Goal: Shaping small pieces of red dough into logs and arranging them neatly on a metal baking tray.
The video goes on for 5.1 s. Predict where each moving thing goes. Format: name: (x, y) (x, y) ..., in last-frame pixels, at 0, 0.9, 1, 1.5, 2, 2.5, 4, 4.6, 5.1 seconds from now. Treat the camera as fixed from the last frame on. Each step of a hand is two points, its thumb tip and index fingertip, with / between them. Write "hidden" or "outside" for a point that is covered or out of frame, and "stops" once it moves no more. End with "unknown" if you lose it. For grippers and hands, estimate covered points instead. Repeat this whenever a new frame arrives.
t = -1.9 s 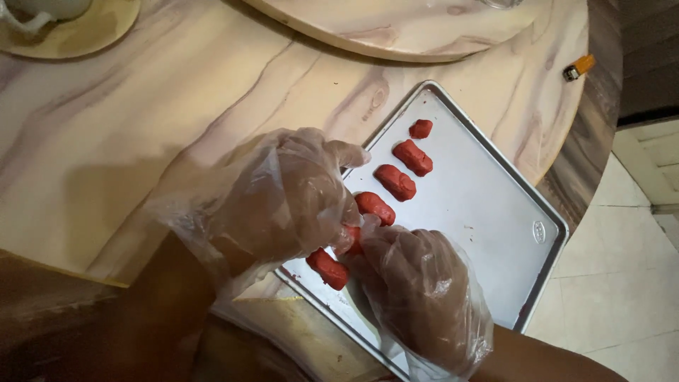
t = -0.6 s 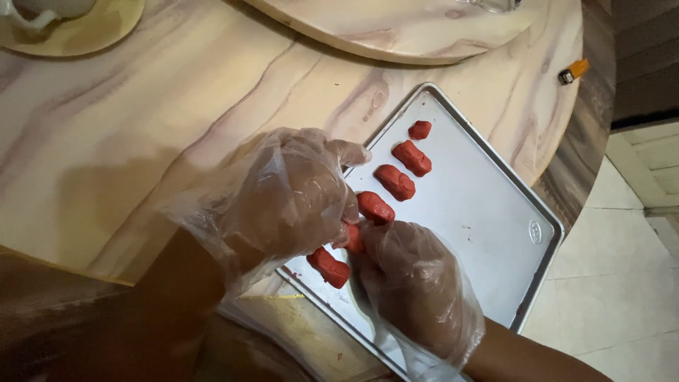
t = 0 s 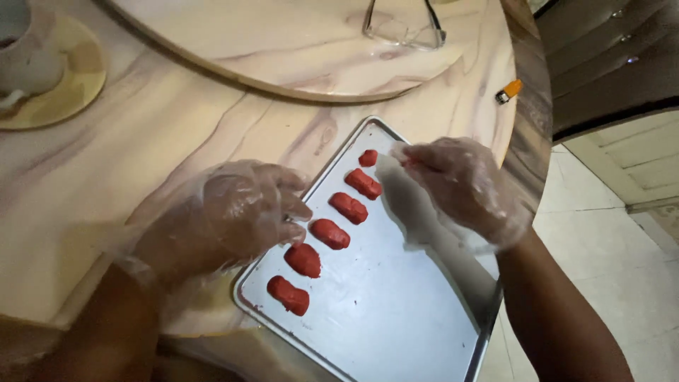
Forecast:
left hand: (301, 225)/(308, 195) (302, 238)/(303, 204) (302, 235)/(301, 212) (277, 212)/(297, 186) (296, 228)/(304, 192) (287, 217)/(298, 188) (276, 208)/(311, 180) (280, 210)/(303, 178) (282, 257)/(284, 244)
right hand: (403, 168)/(398, 151) (370, 152)/(372, 141) (361, 156)/(357, 160) (369, 159)/(358, 156) (363, 159)/(345, 165) (387, 142)/(385, 138) (321, 281)/(314, 278) (302, 245)/(323, 250) (300, 286)/(316, 266)

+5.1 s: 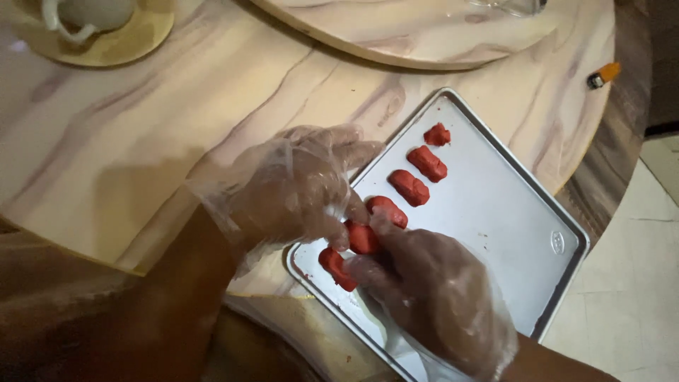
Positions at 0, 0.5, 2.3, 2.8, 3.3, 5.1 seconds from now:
left hand: (341, 233)/(343, 219) (343, 230)/(375, 151) (364, 227)/(409, 196) (314, 102)/(371, 113) (305, 108)/(361, 119) (297, 229)/(312, 125)
right hand: (360, 265)/(375, 247) (363, 247)/(377, 262) (364, 249)/(383, 259) (395, 270)/(387, 239) (371, 242)/(383, 251) (386, 261)/(400, 273)

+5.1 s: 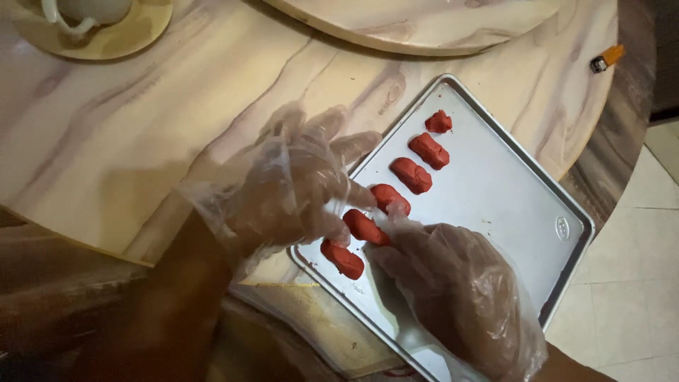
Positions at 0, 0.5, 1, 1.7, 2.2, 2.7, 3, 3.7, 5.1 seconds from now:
small red dough piece: (438, 123) (438, 123) (438, 123) (438, 123) (438, 123) (442, 119) (442, 120) (452, 120) (446, 121)
left hand: (299, 217)/(310, 112) (339, 172)/(354, 112) (361, 199)/(364, 148) (314, 87)/(355, 106) (301, 72)/(363, 93) (291, 71)/(344, 101) (298, 70)/(345, 101) stops
right hand: (389, 249)/(403, 260) (369, 241)/(392, 235) (390, 247)/(397, 273) (464, 139)/(474, 138) (481, 122)/(468, 99) (468, 108)/(459, 112) (474, 126)/(466, 128) (478, 125)/(476, 116) (468, 108)/(449, 111)

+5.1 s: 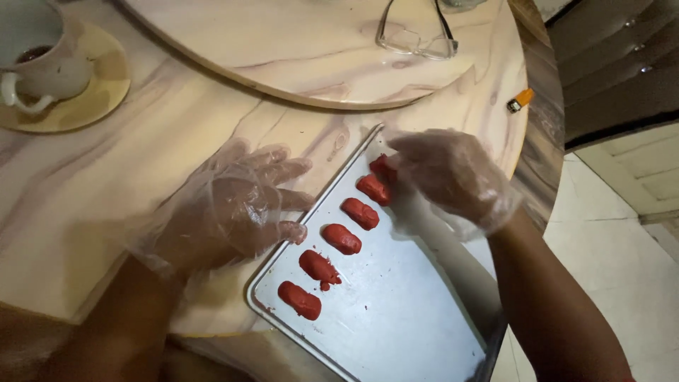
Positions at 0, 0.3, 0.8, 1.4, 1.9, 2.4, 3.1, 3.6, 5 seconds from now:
small red dough piece: (382, 167) (383, 164) (379, 168) (386, 168) (391, 168) (386, 167) (380, 165) hidden (404, 167)
left hand: (244, 136)/(287, 157) (247, 137)/(290, 159) (247, 139)/(283, 161) (246, 137)/(285, 157) (250, 138)/(287, 158) (251, 136)/(290, 154) (248, 139)/(288, 156) (249, 138)/(287, 155) (280, 167)/(299, 161)
right hand: (397, 155)/(384, 157) (394, 169)/(387, 185) (382, 178)/(395, 203) (411, 169)/(415, 178) (396, 162)/(414, 182) (387, 172)/(363, 179) (381, 161)/(382, 174) (392, 169)/(370, 176) (424, 145)/(418, 188)

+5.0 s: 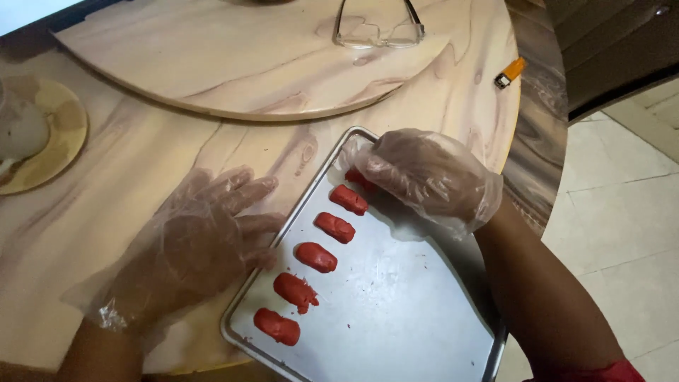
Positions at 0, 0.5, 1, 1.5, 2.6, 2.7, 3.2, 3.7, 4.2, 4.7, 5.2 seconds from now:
small red dough piece: (359, 177) (357, 163) (359, 166) (361, 170) (350, 172) (352, 174) (355, 170) (358, 172) (353, 172) (351, 170) (345, 173)
left hand: (229, 194)/(255, 183) (220, 173)/(249, 177) (234, 189)/(252, 177) (209, 170)/(249, 174) (214, 178)/(246, 180) (207, 176)/(248, 175) (220, 180)/(257, 174) (209, 169)/(249, 176) (209, 167)/(246, 175) (211, 172)/(250, 173) (215, 173)/(243, 181)
right hand: (367, 155)/(382, 196) (393, 209)/(370, 158) (376, 183)/(363, 155) (368, 173)/(365, 181) (353, 173)/(371, 199) (351, 169)/(383, 193) (352, 171)/(363, 199) (368, 163)/(364, 178) (365, 184)/(360, 180) (366, 174)/(388, 199) (333, 159)/(370, 205)

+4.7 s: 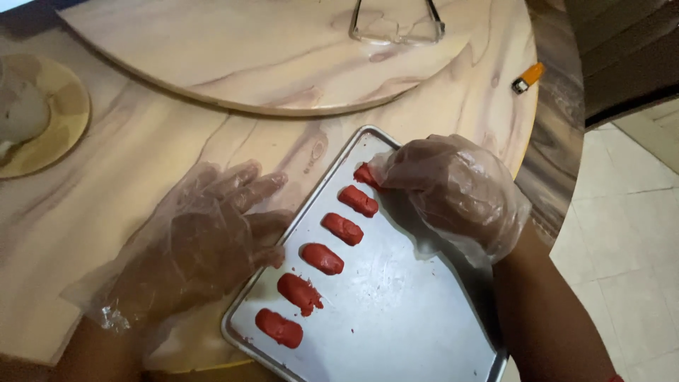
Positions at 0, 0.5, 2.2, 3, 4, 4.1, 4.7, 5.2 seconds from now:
small red dough piece: (367, 175) (359, 176) (366, 173) (366, 171) (357, 176) (356, 177) (359, 183) (354, 180)
left hand: (215, 167)/(255, 170) (218, 168)/(248, 178) (212, 167)/(262, 164) (218, 180)/(259, 162) (279, 263)/(285, 238) (280, 264)/(288, 225) (257, 235)/(281, 211) (279, 265)/(293, 227)
right hand: (384, 180)/(406, 208) (345, 161)/(385, 212) (394, 165)/(365, 138) (404, 172)/(377, 144) (353, 163)/(336, 159) (352, 165)/(350, 148) (370, 182)/(367, 211) (380, 197)/(366, 205)

